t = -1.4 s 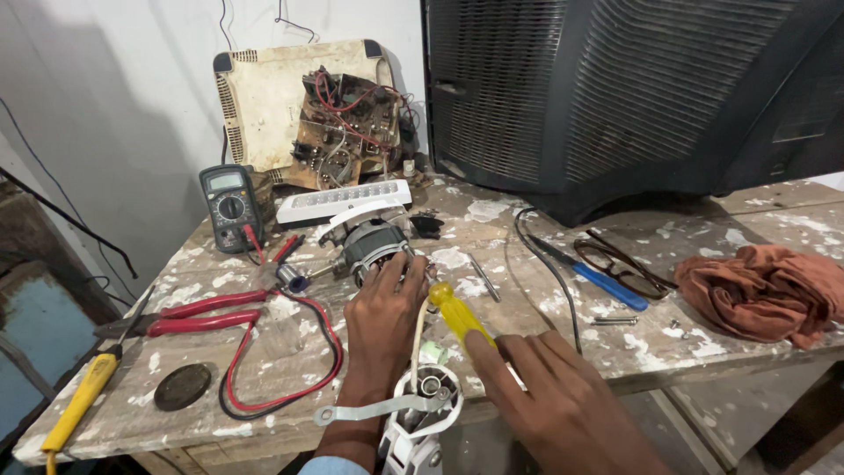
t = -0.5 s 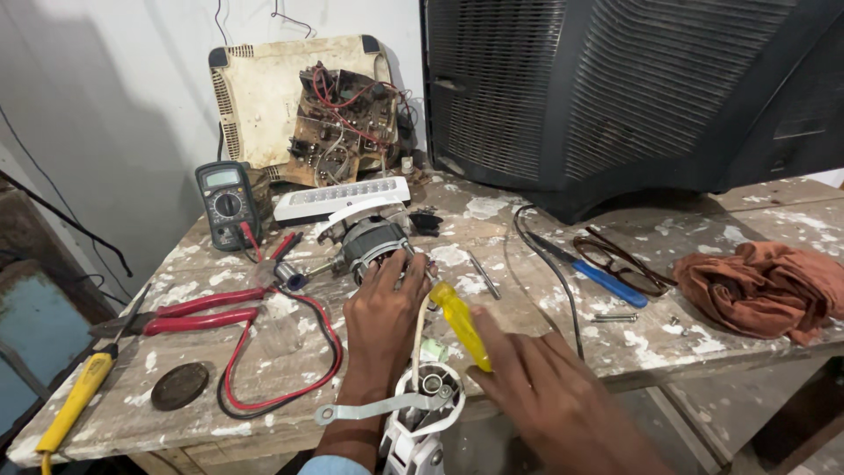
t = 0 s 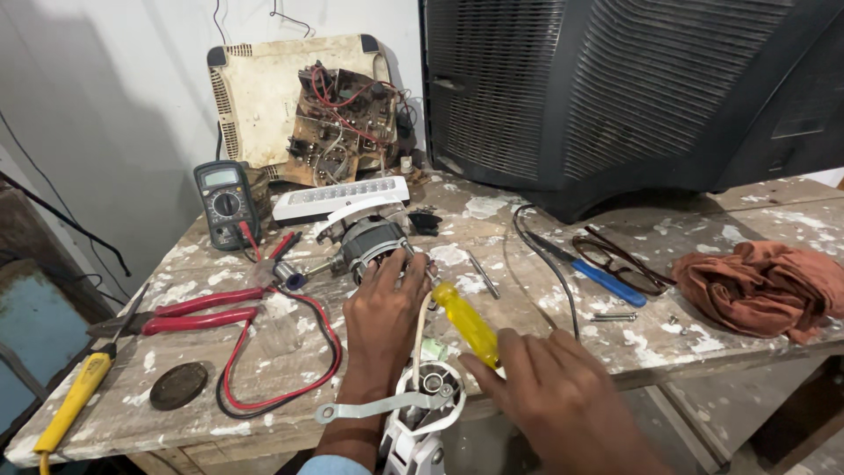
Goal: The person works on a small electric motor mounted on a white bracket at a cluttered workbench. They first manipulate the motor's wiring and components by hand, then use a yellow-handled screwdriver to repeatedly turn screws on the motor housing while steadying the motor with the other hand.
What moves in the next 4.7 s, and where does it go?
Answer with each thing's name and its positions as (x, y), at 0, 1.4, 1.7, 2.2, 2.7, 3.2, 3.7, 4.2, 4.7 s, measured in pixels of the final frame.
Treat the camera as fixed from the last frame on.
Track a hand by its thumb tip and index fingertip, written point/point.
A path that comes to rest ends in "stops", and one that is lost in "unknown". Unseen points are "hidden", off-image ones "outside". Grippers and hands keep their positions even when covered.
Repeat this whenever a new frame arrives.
yellow-handled screwdriver: (455, 309) (454, 310) (453, 309) (457, 309) (457, 309) (454, 309) (460, 308) (465, 314) (476, 310)
left hand: (427, 283)/(419, 255) (427, 282)/(419, 254) (426, 282)/(418, 255) (429, 282)/(419, 255) (427, 281)/(420, 254) (428, 284)/(421, 255) (427, 282)/(418, 254) (429, 283)/(410, 250) (431, 275)/(350, 230)
right hand: (503, 369)/(466, 341) (480, 388)/(482, 329) (482, 383)/(488, 326) (479, 373)/(514, 350) (490, 379)/(503, 339) (478, 379)/(494, 317) (489, 366)/(517, 356) (488, 368)/(496, 313) (496, 357)/(489, 301)

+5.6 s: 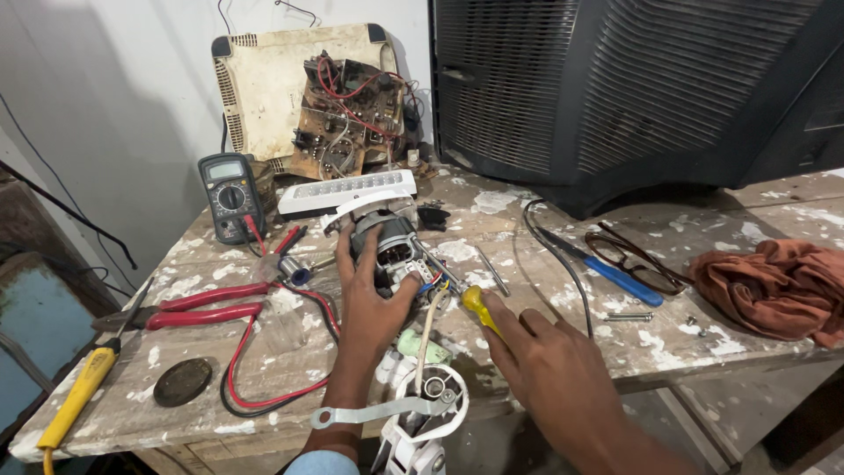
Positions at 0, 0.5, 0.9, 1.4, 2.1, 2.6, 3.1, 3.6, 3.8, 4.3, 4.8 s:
left hand: (416, 277)/(381, 227) (412, 277)/(391, 235) stops
right hand: (492, 343)/(486, 289) (495, 327)/(495, 286) (505, 348)/(501, 314) (498, 310)/(502, 321) (494, 336)/(492, 286) (486, 328)/(478, 286) (484, 322)/(499, 301) (522, 339)/(490, 277) (526, 338)/(497, 283) (505, 344)/(500, 289) (497, 305)/(500, 332)

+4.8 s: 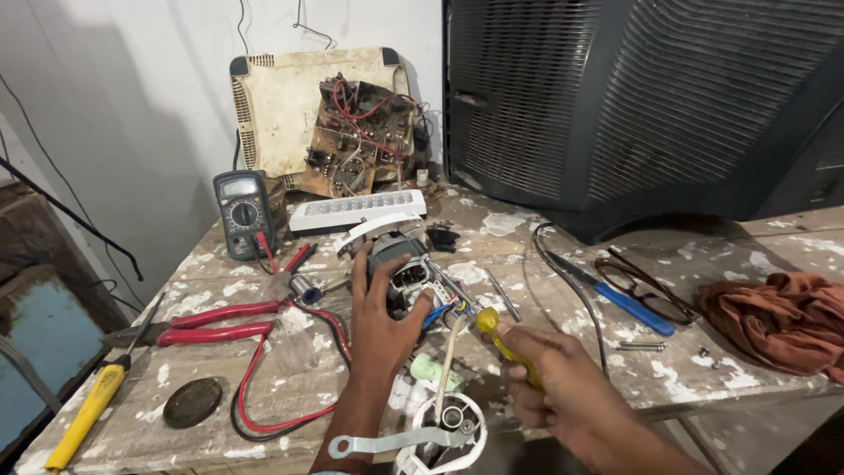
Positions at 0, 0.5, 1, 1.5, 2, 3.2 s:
right hand: (506, 329)/(508, 355) (497, 330)/(502, 351) (504, 352)/(507, 328) (498, 359)/(505, 340) (501, 363)/(510, 325) (481, 371)/(491, 327)

